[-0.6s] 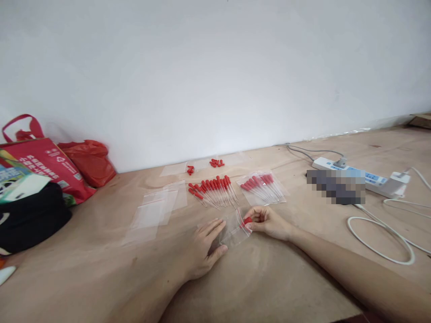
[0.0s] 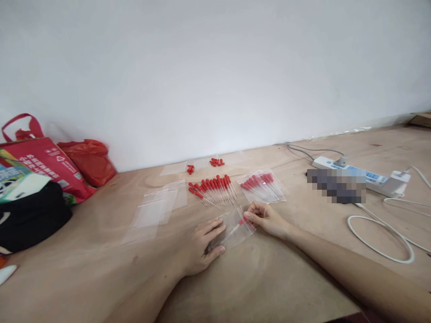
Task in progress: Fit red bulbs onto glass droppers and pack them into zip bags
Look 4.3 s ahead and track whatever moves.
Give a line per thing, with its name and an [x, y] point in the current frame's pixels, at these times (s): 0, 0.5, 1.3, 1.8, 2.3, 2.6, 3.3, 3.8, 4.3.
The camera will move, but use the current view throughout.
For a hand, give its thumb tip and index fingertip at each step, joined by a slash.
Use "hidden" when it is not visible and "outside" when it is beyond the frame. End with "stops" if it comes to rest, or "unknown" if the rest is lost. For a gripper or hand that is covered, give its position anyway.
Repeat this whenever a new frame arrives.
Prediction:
glass dropper with red bulb: [236, 227] [232, 235] stops
glass dropper with red bulb: hidden hidden [231, 188] [257, 195] [238, 219] [232, 228] [229, 227] stops
glass dropper with red bulb: hidden hidden hidden hidden hidden hidden [232, 188] [248, 185] [249, 208]
left hand: [222, 249]/[227, 228] [222, 250]/[228, 228] [221, 250]/[216, 245] [222, 249]/[222, 238] [222, 250]/[225, 227] [222, 250]/[226, 227] [222, 251]/[229, 234] [222, 251]/[229, 236] [222, 251]/[225, 236]
right hand: [245, 215]/[250, 219] [246, 226]/[242, 232] [230, 188]/[229, 179] [253, 196]/[260, 180] [244, 212]/[243, 210] [237, 222]/[242, 220] [235, 187]/[233, 183] [245, 183]/[251, 168] [250, 202]/[251, 195]

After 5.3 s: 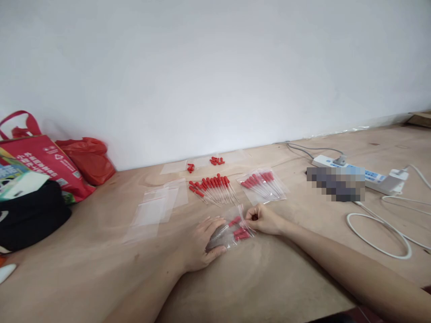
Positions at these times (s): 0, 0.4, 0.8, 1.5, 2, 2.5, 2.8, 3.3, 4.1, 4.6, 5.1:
glass dropper with red bulb: [230, 189] [230, 189] [230, 189] [248, 185] [253, 206] [237, 223] [232, 227] hidden hidden hidden hidden
glass dropper with red bulb: hidden hidden hidden hidden [229, 188] [229, 188] [229, 188] [229, 188] [250, 186] [249, 201] [235, 213]
right hand: [239, 225]/[250, 228] [243, 228]/[249, 228] [240, 192]/[239, 191] [244, 188]/[246, 173] [255, 198]/[256, 198] [243, 226]/[244, 224] [243, 222]/[244, 219] [236, 192]/[236, 190] [247, 186]/[253, 170] [254, 193]/[255, 192] [239, 214]/[241, 208]

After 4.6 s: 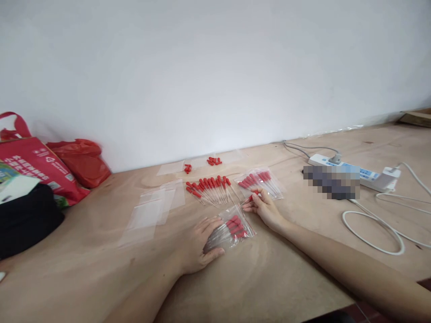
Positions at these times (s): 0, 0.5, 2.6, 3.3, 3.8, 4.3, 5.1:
clear zip bag: [229, 228] [227, 229] [116, 232] stops
clear zip bag: [141, 223] [141, 223] [141, 223] [150, 212] [166, 207] [213, 233] [223, 231]
glass dropper with red bulb: [246, 202] [232, 214] hidden hidden hidden hidden hidden
glass dropper with red bulb: hidden hidden [231, 188] [231, 188] [230, 186] [229, 187] [251, 204]
left hand: [222, 251]/[224, 223] [221, 250]/[224, 222] [124, 212]/[107, 205] [153, 212]/[148, 216] [176, 212]/[180, 210] [223, 251]/[227, 234] [235, 255]/[243, 232]
right hand: [251, 193]/[252, 193] [236, 215]/[239, 209] [239, 215]/[235, 213] [239, 215]/[235, 213] [229, 186]/[229, 180] [228, 187]/[226, 178] [252, 197]/[253, 196]

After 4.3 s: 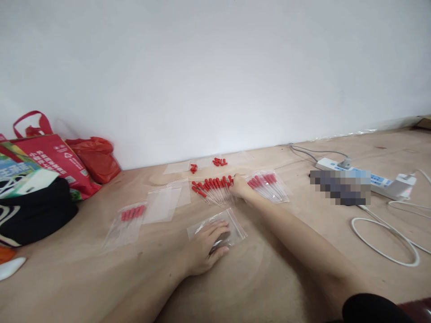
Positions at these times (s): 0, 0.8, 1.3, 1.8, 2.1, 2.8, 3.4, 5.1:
clear zip bag: [219, 230] [228, 229] [230, 231] [231, 230] stops
glass dropper with red bulb: [234, 188] [256, 205] [245, 223] [237, 233] stops
glass dropper with red bulb: hidden [235, 190] [235, 190] [235, 190] [235, 190] [249, 185] [257, 206] [234, 231]
left hand: [227, 249]/[231, 233] [239, 254]/[248, 232] [235, 246]/[241, 220] [222, 251]/[226, 224] [223, 252]/[228, 225] [223, 252]/[229, 230] [223, 249]/[227, 225] [224, 251]/[230, 230]
right hand: [233, 187]/[231, 179] [257, 198]/[258, 196] [249, 223]/[250, 220] [249, 229]/[247, 227] [248, 219]/[250, 225] [247, 185]/[248, 172] [254, 204]/[260, 198] unknown

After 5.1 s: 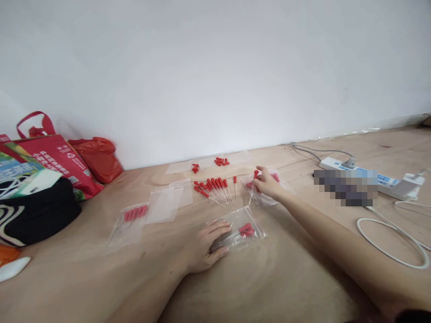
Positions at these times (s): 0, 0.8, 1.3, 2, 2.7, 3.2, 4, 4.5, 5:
glass dropper with red bulb: hidden [244, 218] [236, 227] [235, 227] [236, 226] hidden hidden hidden hidden
glass dropper with red bulb: [235, 186] [235, 186] [235, 186] [264, 182] [256, 207] [238, 224] hidden hidden hidden
glass dropper with red bulb: hidden [227, 189] [227, 189] [227, 189] [227, 189] [227, 189] [227, 189] [245, 184] [261, 197]

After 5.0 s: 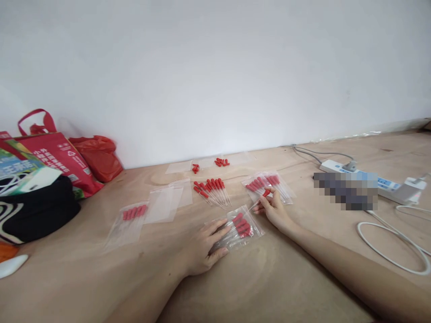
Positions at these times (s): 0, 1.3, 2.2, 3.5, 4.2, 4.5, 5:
clear zip bag: [236, 229] [235, 229] [235, 229] hidden [127, 226] stops
clear zip bag: [161, 205] [161, 205] [161, 205] [161, 205] [162, 201] [191, 197] [222, 227]
glass dropper with red bulb: [261, 198] [233, 223] [231, 222] hidden hidden hidden hidden
right hand: [260, 195]/[264, 190] [242, 216]/[246, 215] [243, 218]/[248, 220] [244, 217]/[241, 213] [235, 206]/[234, 205] [225, 194]/[227, 190] [229, 197]/[230, 195]

